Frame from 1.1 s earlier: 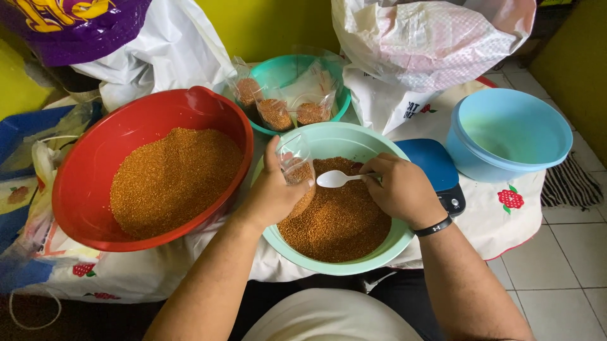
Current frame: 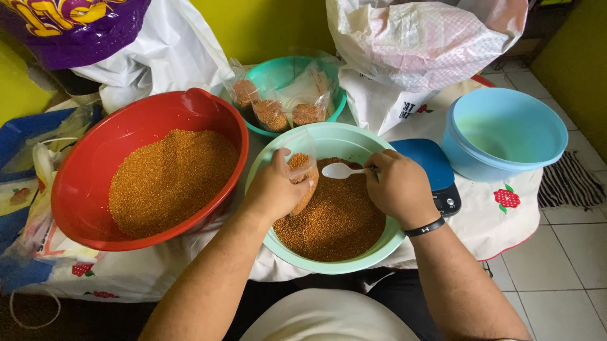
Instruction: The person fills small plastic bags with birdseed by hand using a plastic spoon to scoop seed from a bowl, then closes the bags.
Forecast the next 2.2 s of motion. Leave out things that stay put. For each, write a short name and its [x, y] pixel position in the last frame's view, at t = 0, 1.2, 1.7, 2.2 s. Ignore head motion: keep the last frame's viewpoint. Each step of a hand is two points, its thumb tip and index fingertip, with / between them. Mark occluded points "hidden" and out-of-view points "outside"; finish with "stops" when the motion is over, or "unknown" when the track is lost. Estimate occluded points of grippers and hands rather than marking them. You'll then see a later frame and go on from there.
white plastic spoon: [349, 171] [341, 187] stops
left hand: [306, 180]/[286, 151] [310, 166]/[304, 169] [299, 151]/[305, 154] [292, 154]/[295, 164]
right hand: [370, 168]/[370, 166] [361, 180]/[357, 175] stops

